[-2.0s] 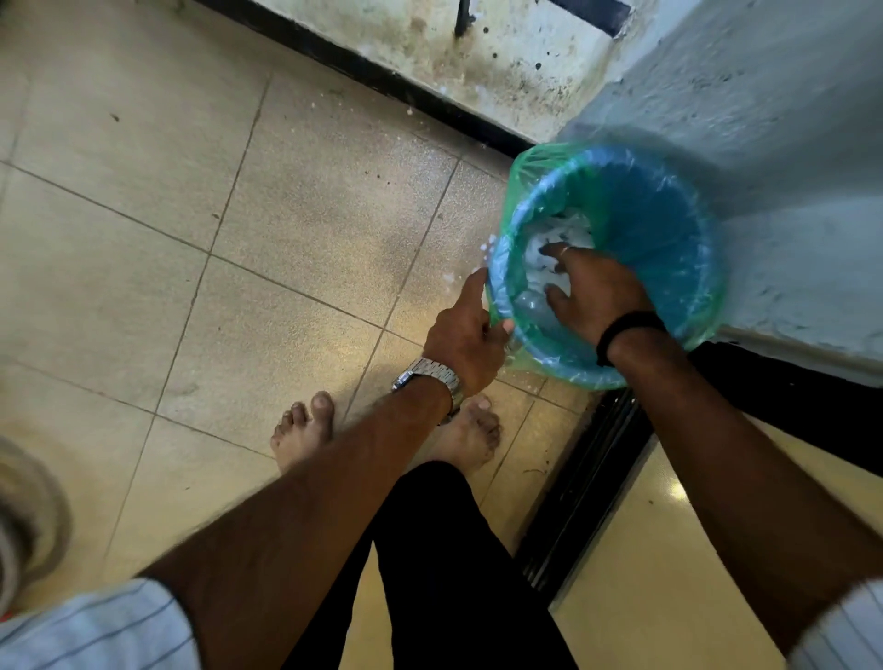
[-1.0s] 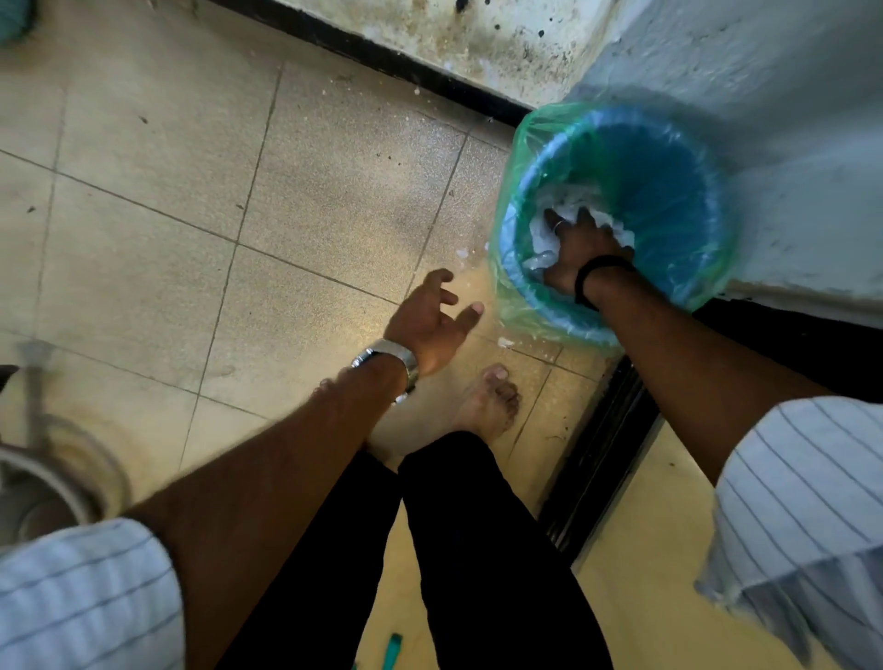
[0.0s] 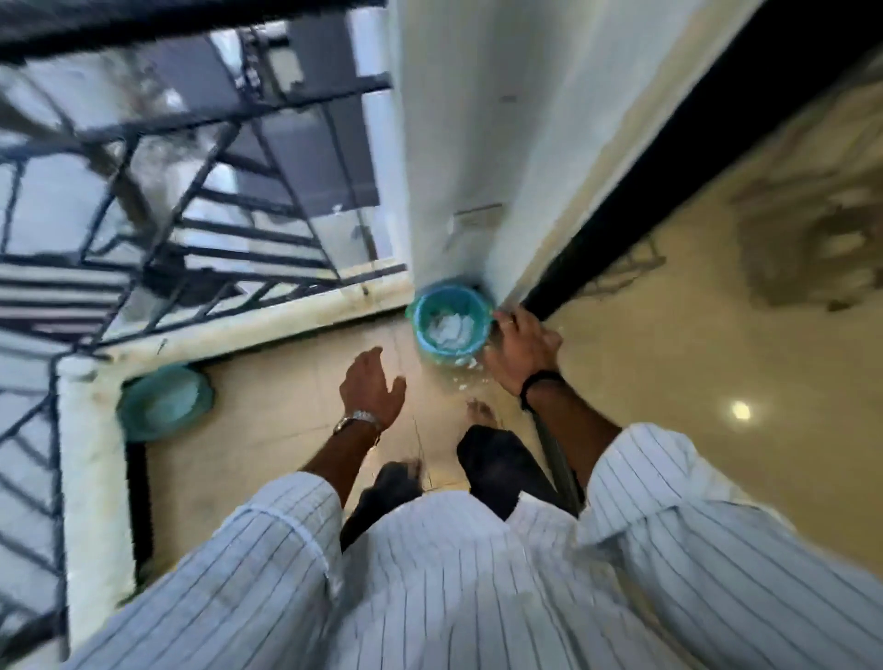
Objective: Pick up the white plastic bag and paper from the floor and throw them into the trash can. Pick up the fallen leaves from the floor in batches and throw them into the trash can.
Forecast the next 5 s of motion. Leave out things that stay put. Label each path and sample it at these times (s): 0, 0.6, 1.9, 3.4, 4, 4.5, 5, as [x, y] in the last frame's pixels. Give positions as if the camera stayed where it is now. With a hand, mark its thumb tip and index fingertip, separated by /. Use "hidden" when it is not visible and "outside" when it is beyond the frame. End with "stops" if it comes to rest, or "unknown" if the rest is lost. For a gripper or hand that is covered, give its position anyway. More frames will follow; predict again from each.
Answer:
left hand: [406, 378]/[381, 356] [563, 546]/[568, 501] outside outside unknown
right hand: [488, 357]/[501, 316] [603, 606]/[668, 603] outside outside unknown

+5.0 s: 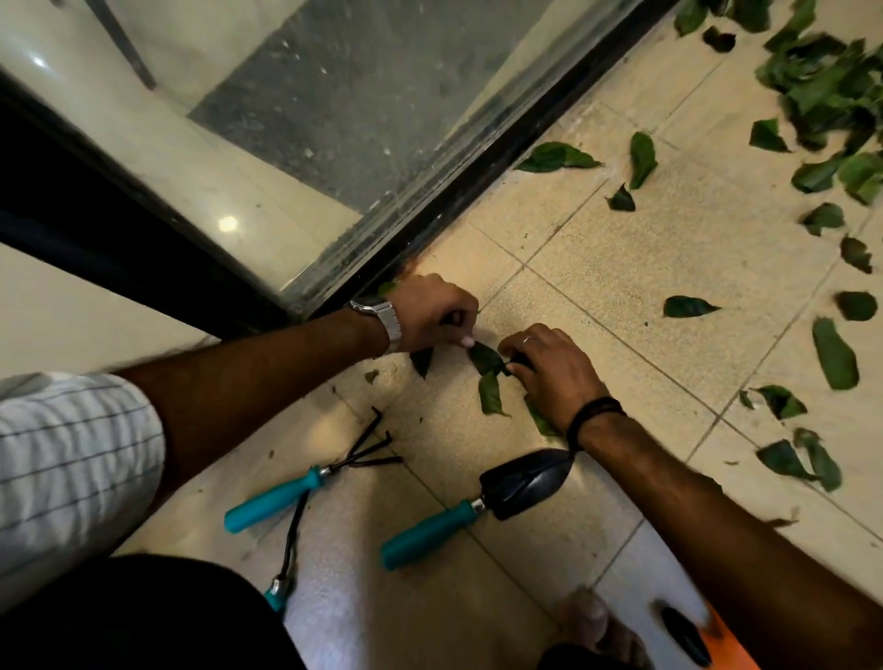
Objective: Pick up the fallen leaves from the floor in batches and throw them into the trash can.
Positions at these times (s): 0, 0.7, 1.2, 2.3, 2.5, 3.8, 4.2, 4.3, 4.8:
first bunch of green leaves: [469, 345] [440, 367] [433, 368] [420, 376] [418, 393] [489, 379] [455, 374] [466, 382] [486, 390]
left hand: [472, 336]/[463, 328] [465, 370]/[429, 360] [446, 367]/[423, 358] [410, 353]/[425, 337] [397, 350]/[440, 342] [481, 332]/[502, 376] [479, 349]/[467, 372] [486, 361]/[471, 367] [507, 387]/[481, 375]
right hand: [511, 363]/[505, 346] [476, 342]/[479, 340] [444, 321]/[446, 291] [454, 339]/[454, 320] [420, 383]/[429, 374] [501, 356]/[499, 349] [530, 407]/[533, 387] [532, 400]/[535, 389] [596, 421]/[597, 412]

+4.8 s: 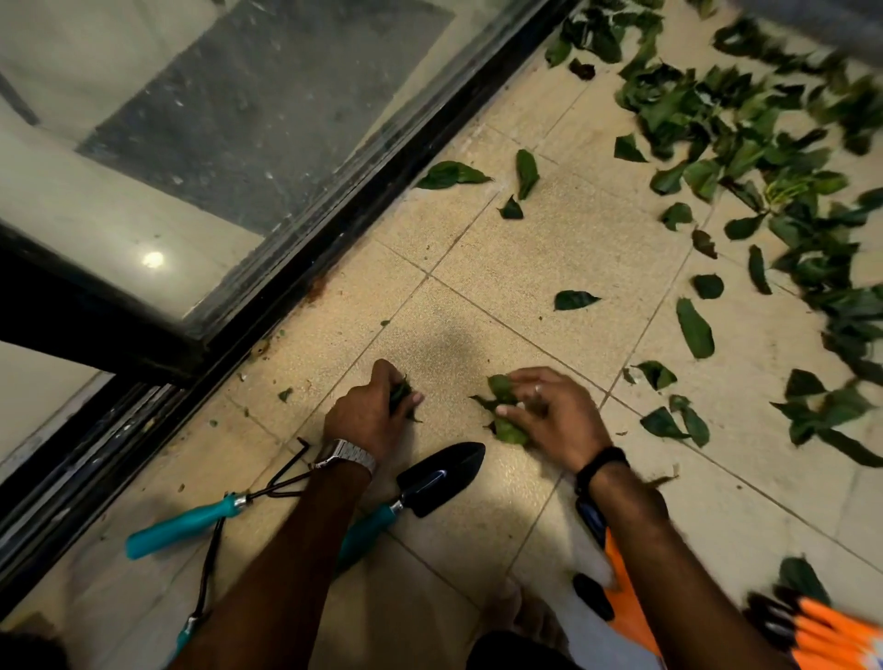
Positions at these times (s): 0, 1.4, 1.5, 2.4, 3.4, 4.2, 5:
first bunch of green leaves: [400, 395] [555, 409] [579, 429] [648, 487] [875, 598] [666, 416] [693, 416]
orange gardening glove: [828, 634] [828, 634] [828, 634] [828, 634] outside hidden hidden
left hand: [419, 389]/[395, 381] [586, 404]/[556, 431] [607, 428]/[578, 439] [693, 499]/[665, 512] outside [670, 376]/[675, 342] [605, 279]/[604, 314]
right hand: [500, 411]/[501, 403] [657, 580]/[650, 575] [657, 622]/[652, 619] [827, 592]/[813, 579] outside [690, 439]/[683, 420] [700, 417]/[685, 400]

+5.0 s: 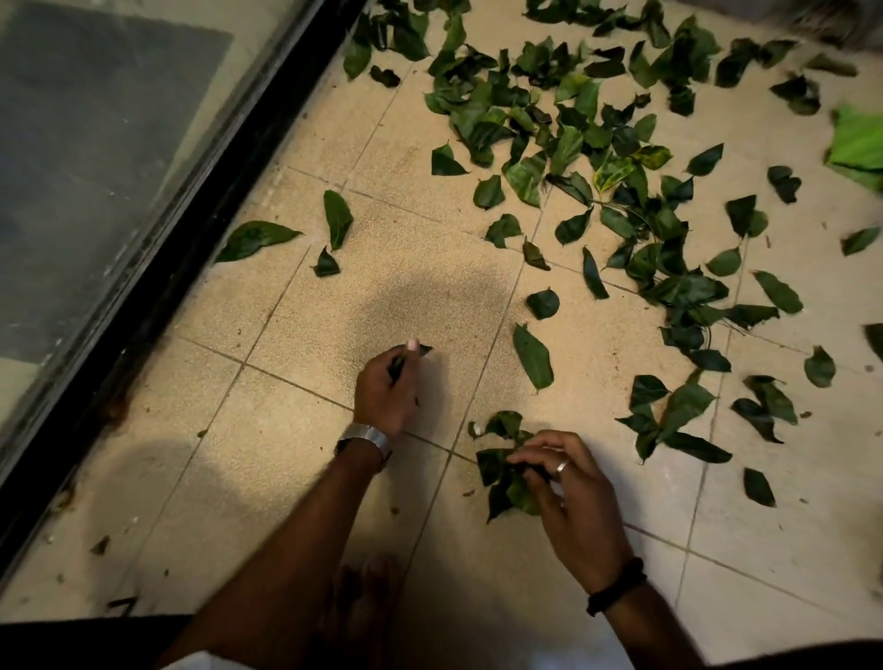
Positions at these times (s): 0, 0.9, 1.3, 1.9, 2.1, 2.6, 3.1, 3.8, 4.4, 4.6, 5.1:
first bunch of green leaves: [512, 479] [448, 408] [451, 372] hidden hidden hidden hidden hidden hidden hidden hidden
left hand: [412, 341]/[415, 381] [433, 365]/[468, 368] [368, 238]/[455, 217] unknown
right hand: [527, 472]/[506, 460] [452, 388]/[452, 361] [486, 323]/[433, 264] unknown

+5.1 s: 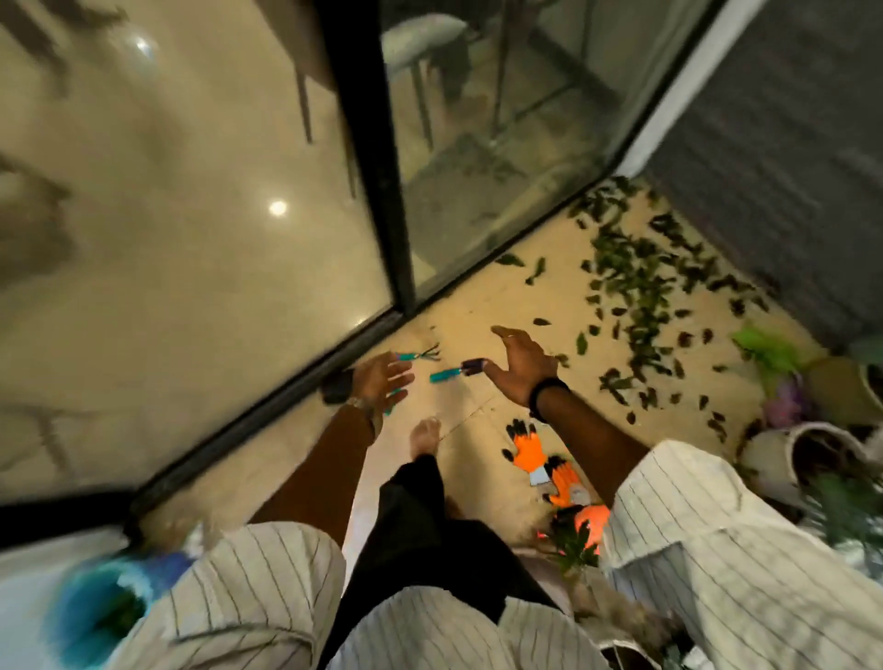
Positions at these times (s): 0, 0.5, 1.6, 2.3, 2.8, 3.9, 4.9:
second bunch of green leaves: hidden hidden [550, 323] [552, 317] [564, 338] [578, 343] [595, 334]
left hand: [395, 351]/[407, 359] [581, 242]/[572, 249] [547, 326]/[553, 314] [553, 320]/[550, 319] [563, 346]/[565, 342] [575, 345]/[578, 343] [603, 332]/[597, 335]
right hand: [484, 364]/[495, 329] [669, 297]/[691, 277] [576, 352]/[579, 336] [583, 354]/[578, 337] [590, 353]/[583, 346] [624, 383]/[625, 372] [630, 426]/[635, 419]

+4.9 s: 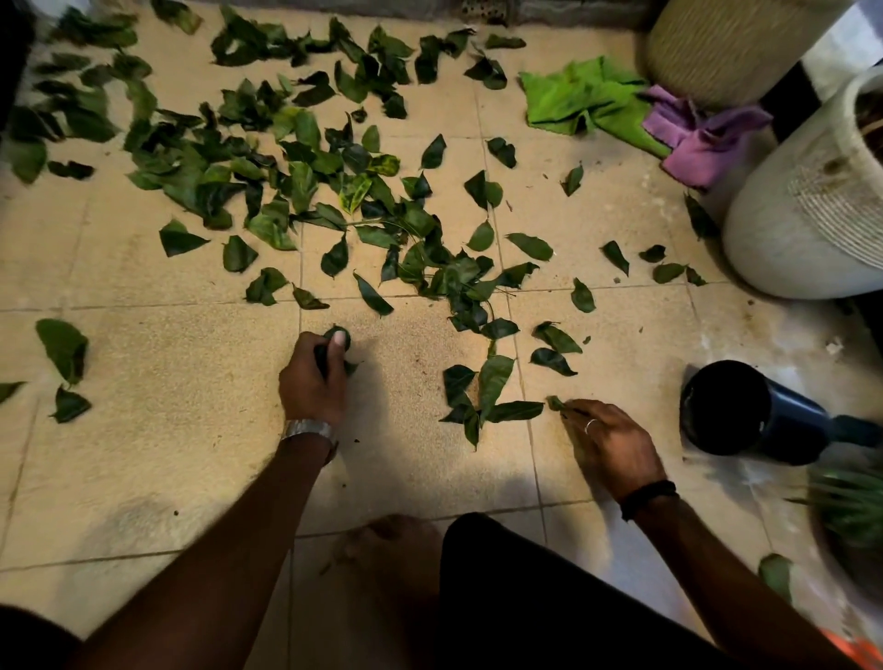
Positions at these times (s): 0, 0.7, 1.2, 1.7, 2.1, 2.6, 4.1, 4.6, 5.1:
second bunch of green leaves: [331, 355] [427, 390] [397, 399] [381, 383] [302, 383] [364, 379] [234, 407] [220, 433] [327, 402]
left hand: [339, 338]/[337, 353] [418, 365]/[439, 372] [386, 352]/[420, 370] [370, 351]/[391, 370] [316, 351]/[304, 317] [355, 339]/[381, 363] [201, 370]/[234, 387] [204, 386]/[216, 414] [335, 381]/[336, 384]
right hand: [579, 433]/[572, 413] [469, 372]/[453, 357] [405, 421]/[392, 388] [570, 384]/[564, 362] [549, 378]/[539, 364] [431, 372]/[413, 358] [261, 442]/[235, 420] [384, 451]/[342, 422] [403, 414]/[391, 419]

